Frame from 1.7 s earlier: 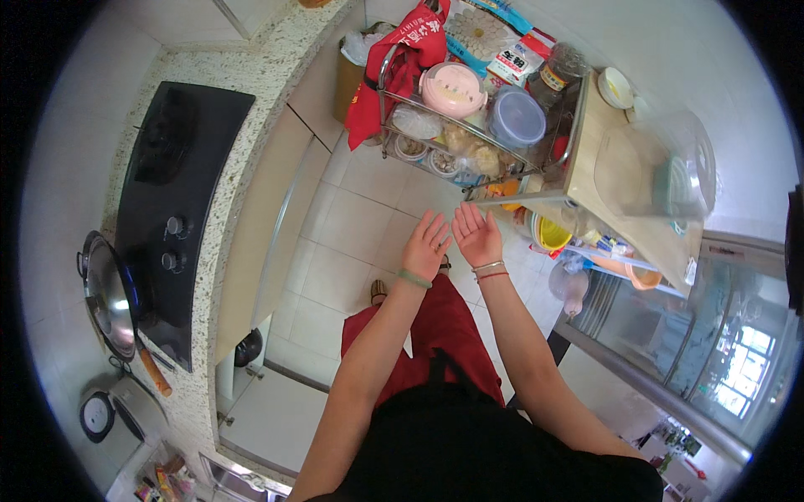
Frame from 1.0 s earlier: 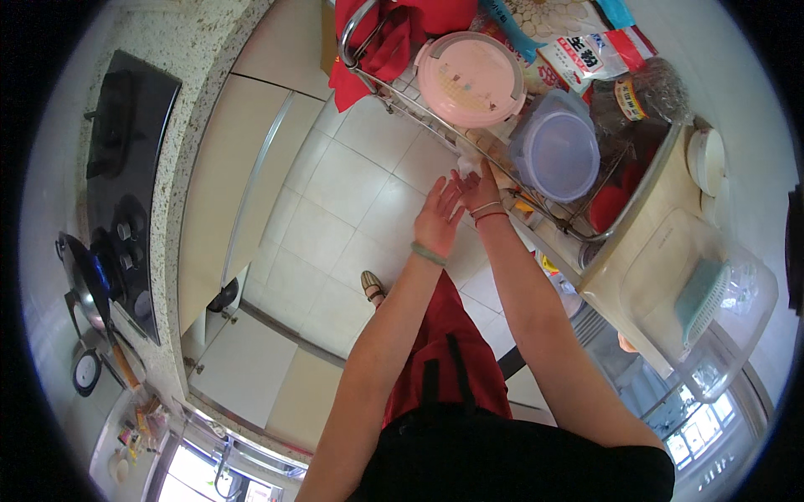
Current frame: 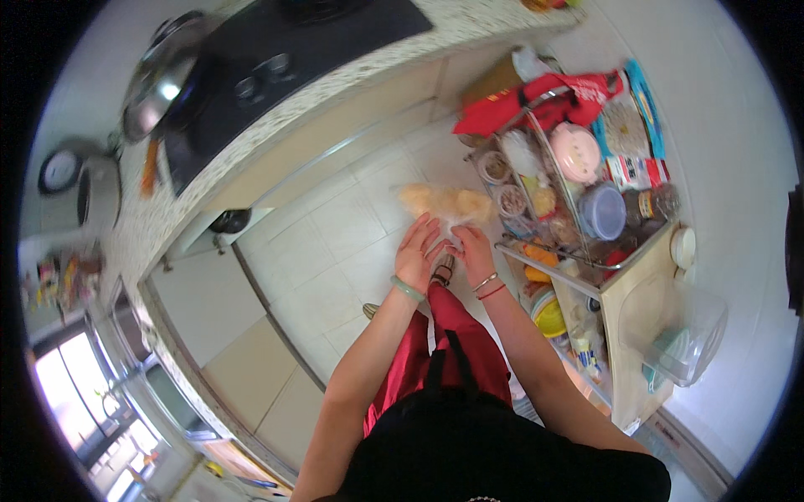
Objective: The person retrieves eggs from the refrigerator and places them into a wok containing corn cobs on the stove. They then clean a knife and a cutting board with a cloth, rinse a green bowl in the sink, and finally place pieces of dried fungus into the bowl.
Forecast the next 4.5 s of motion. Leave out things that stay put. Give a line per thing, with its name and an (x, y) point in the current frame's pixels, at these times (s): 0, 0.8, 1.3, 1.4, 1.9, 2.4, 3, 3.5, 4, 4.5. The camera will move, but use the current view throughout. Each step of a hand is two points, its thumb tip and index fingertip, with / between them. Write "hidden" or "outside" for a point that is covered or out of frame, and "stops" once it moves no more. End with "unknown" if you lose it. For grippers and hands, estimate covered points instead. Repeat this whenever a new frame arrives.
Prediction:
clear plastic bag of dried fungus: (446, 207) (179, 431) (174, 463) (175, 466) (185, 479) (188, 490) (188, 492) (189, 486) (196, 489) (193, 496)
left hand: (422, 227)/(426, 216) (202, 406)/(193, 403) (194, 445)/(195, 445) (196, 449)/(197, 450) (201, 460)/(201, 464) (200, 469)/(203, 472) (209, 477)/(212, 481) (211, 485)/(213, 486) (218, 484)/(218, 475) (211, 490)/(216, 481)
right hand: (456, 228)/(452, 227) (189, 396)/(197, 397) (185, 438)/(192, 438) (187, 443)/(194, 442) (198, 458)/(194, 457) (198, 473)/(198, 473) (184, 475)/(193, 473) (201, 469)/(203, 467) (205, 470)/(207, 470) (208, 473)/(208, 471)

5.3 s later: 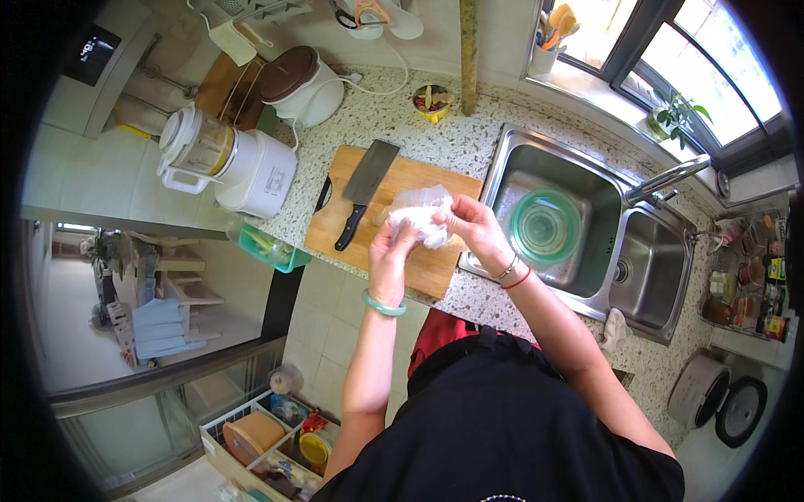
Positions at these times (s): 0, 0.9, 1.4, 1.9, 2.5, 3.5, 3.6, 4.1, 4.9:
clear plastic bag of dried fungus: (422, 216) (426, 236) (420, 237) (438, 234) (439, 236) (437, 230) (431, 227) (425, 254) (418, 253)
pale cream dried fungus piece: hidden hidden hidden hidden hidden (484, 228) (481, 228) (461, 234) (456, 239)
left hand: (411, 226)/(409, 216) (396, 223)/(395, 205) (374, 237)/(383, 227) (393, 231)/(401, 220) (402, 233)/(386, 210) (404, 230)/(405, 211) (426, 248)/(436, 234) (410, 271)/(416, 261) (421, 267)/(417, 244)
right hand: (439, 215)/(439, 215) (445, 238)/(437, 212) (449, 240)/(447, 220) (428, 253)/(444, 231) (445, 239)/(447, 233) (503, 229)/(488, 225) (500, 229)/(486, 225) (479, 237)/(470, 232) (472, 242)/(467, 227)

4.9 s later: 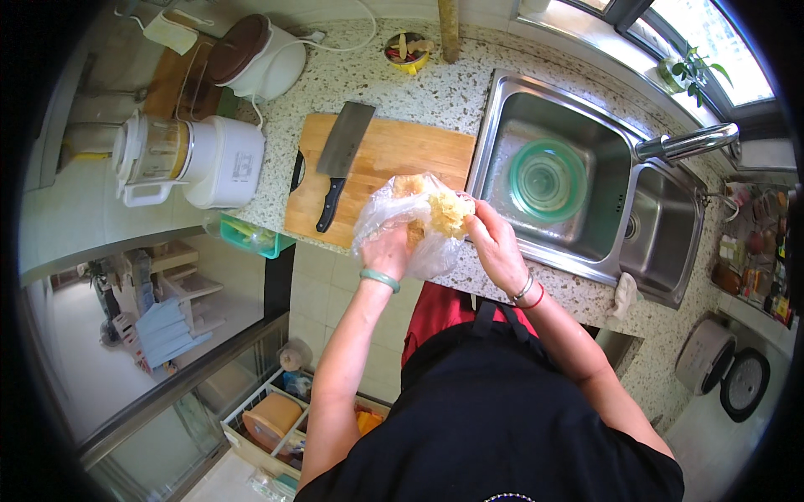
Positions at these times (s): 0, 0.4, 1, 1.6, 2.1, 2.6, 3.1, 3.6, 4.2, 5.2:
clear plastic bag of dried fungus: (410, 223) (407, 215) (405, 213) (389, 218) (403, 221) stops
pale cream dried fungus piece: (450, 213) (455, 207) (458, 217) (477, 196) (554, 190) (551, 202) (555, 184) stops
golden yellow dried fungus piece: (413, 231) (407, 223) (412, 213) (436, 243) (533, 230) (536, 200) (534, 175) (541, 165) stops
left hand: (414, 240)/(406, 215) (413, 233)/(399, 212) (388, 211)/(387, 207) (413, 229)/(427, 223) (515, 235)/(519, 220) (533, 205)/(528, 199) (534, 203)/(532, 182) (540, 212)/(540, 194) (544, 217)/(542, 211) (530, 194)/(533, 174)
right hand: (469, 217)/(462, 197) (474, 214)/(468, 188) (477, 228)/(473, 198) (506, 198)/(475, 188) (579, 198)/(558, 187) (557, 209)/(560, 207) (560, 200)/(563, 184) (557, 211)/(557, 194) (555, 218)/(554, 203) (557, 207)/(553, 193)

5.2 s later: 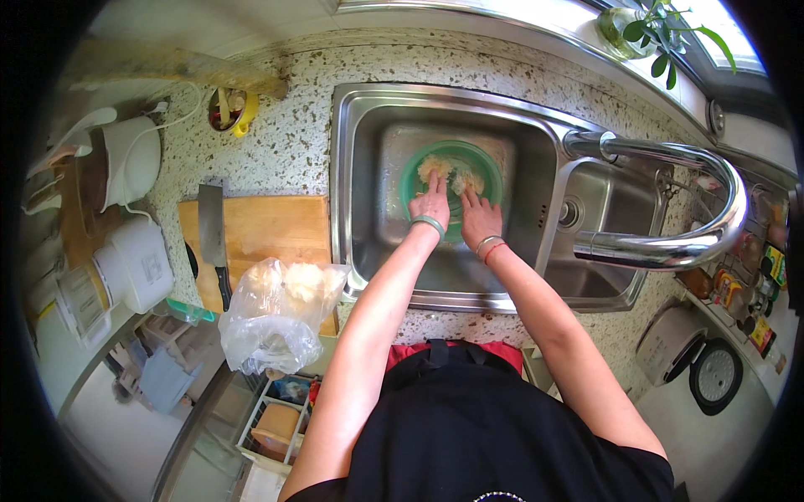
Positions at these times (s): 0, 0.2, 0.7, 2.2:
left hand: (435, 203)/(438, 176) (435, 208)/(438, 180) (445, 241)/(443, 232) (464, 280)/(462, 267)
right hand: (470, 213)/(465, 194) (468, 210)/(465, 192) (464, 237)/(465, 214) (489, 288)/(480, 260)

